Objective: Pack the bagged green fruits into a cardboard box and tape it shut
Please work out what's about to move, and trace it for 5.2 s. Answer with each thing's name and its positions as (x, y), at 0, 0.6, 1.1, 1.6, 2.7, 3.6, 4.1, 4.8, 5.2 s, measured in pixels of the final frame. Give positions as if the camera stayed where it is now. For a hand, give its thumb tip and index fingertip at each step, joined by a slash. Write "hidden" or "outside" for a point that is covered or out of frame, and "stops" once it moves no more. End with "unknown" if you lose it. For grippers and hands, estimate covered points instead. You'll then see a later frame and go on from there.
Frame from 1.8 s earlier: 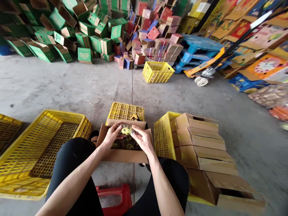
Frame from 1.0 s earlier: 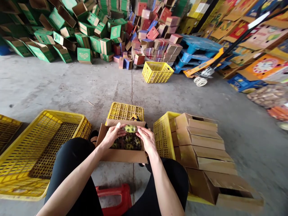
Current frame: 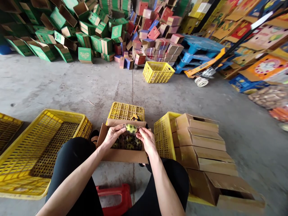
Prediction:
green fruit in a clear dotted bag: (131, 128) (131, 134) (130, 137) (134, 131) (133, 133) (126, 129) (116, 135) hidden hidden
left hand: (127, 129)/(128, 126) (129, 132)/(129, 131) (129, 132)/(129, 130) (131, 135)/(133, 131) (128, 132)/(128, 133) (124, 128)/(123, 125) (115, 135)/(118, 129) (125, 133)/(125, 130) (129, 134)/(131, 129)
right hand: (140, 128)/(138, 128) (136, 129)/(136, 127) (133, 132)/(133, 132) (142, 127)/(142, 128) (142, 125)/(139, 126) (138, 128)/(137, 128) (134, 139)/(132, 139) (136, 136)/(134, 137) (143, 131)/(141, 133)

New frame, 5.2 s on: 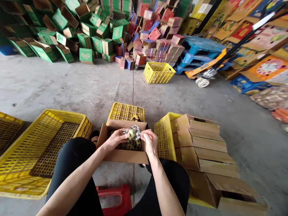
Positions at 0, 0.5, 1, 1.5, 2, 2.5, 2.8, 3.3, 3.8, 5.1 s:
green fruit in a clear dotted bag: (132, 134) (133, 135) (134, 135) (132, 131) (131, 131) (132, 132) (132, 130) (131, 132) (130, 132) (117, 132)
left hand: (129, 134)/(131, 130) (128, 131)/(131, 130) (129, 132)/(131, 133) (123, 125)/(126, 127) (127, 131)/(125, 128) (129, 134)/(129, 126) (125, 127)/(128, 128) (128, 133)/(124, 121) (127, 131)/(125, 122) (115, 134)/(117, 125)
right hand: (143, 132)/(141, 134) (142, 128)/(140, 130) (144, 127)/(142, 131) (140, 129)/(138, 129) (142, 131)/(138, 127) (139, 131)/(139, 129) (139, 131)/(139, 131) (140, 130)/(140, 125) (134, 133)/(134, 131) (136, 143)/(134, 146)

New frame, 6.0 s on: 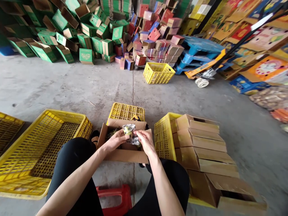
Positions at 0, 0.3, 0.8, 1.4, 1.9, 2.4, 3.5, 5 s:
green fruit in a clear dotted bag: (129, 131) (130, 134) (129, 134) (131, 133) (135, 133) (132, 131) (131, 130) (131, 134)
left hand: (129, 136)/(131, 130) (132, 140)/(132, 133) (133, 140)/(132, 131) (132, 139)/(131, 129) (130, 138)/(128, 125) (127, 132)/(127, 132) (124, 127)/(125, 127) (127, 130)/(126, 131)
right hand: (136, 131)/(135, 133) (136, 131)/(136, 131) (133, 134)/(133, 131) (137, 131)/(138, 131) (139, 130)/(140, 131) (140, 128)/(141, 126) (140, 129)/(138, 128) (137, 130)/(137, 127)

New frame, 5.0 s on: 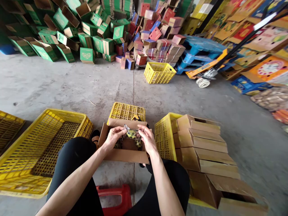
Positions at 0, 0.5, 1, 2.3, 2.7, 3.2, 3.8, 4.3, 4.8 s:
green fruit in a clear dotted bag: (132, 134) (132, 135) (129, 134) (131, 135) (129, 138) (127, 140) (127, 138) (128, 138) (126, 140)
left hand: (127, 130)/(127, 131) (126, 128)/(126, 130) (126, 128)/(127, 130) (126, 137)/(129, 131) (124, 141)/(125, 134) (121, 134)/(123, 133) (121, 134)/(119, 137) (121, 139)/(123, 133) (123, 139)/(125, 137)
right hand: (138, 130)/(138, 127) (138, 129)/(138, 131) (137, 129)/(136, 128) (144, 138)/(142, 136) (136, 137)/(137, 138) (135, 140)/(135, 136) (138, 136)/(137, 136) (135, 139)/(133, 134) (131, 143)/(130, 137)

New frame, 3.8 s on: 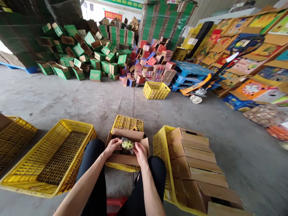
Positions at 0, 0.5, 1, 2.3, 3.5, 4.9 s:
left hand: (122, 141)/(121, 144) (123, 144)/(124, 140) (124, 145)/(125, 144) (123, 142)/(125, 140) (123, 142)/(124, 141) (124, 150)/(126, 142)
right hand: (135, 143)/(135, 143) (133, 145)/(132, 141) (130, 148)/(129, 144) (136, 143)/(134, 142) (135, 145)/(136, 145) (135, 145)/(135, 144)

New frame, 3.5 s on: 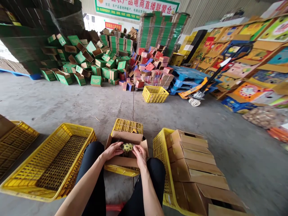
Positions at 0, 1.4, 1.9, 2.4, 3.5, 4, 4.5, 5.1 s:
left hand: (122, 144)/(123, 143) (123, 151)/(125, 143) (123, 147)/(125, 144) (122, 144)/(123, 144) (124, 153)/(125, 148) (123, 149)/(124, 142) stops
right hand: (134, 146)/(134, 147) (134, 146)/(134, 146) (130, 149)/(130, 149) (129, 149)/(130, 150) (128, 151)/(129, 143) (132, 148)/(132, 142) (133, 147)/(135, 141) (130, 148)/(129, 144)

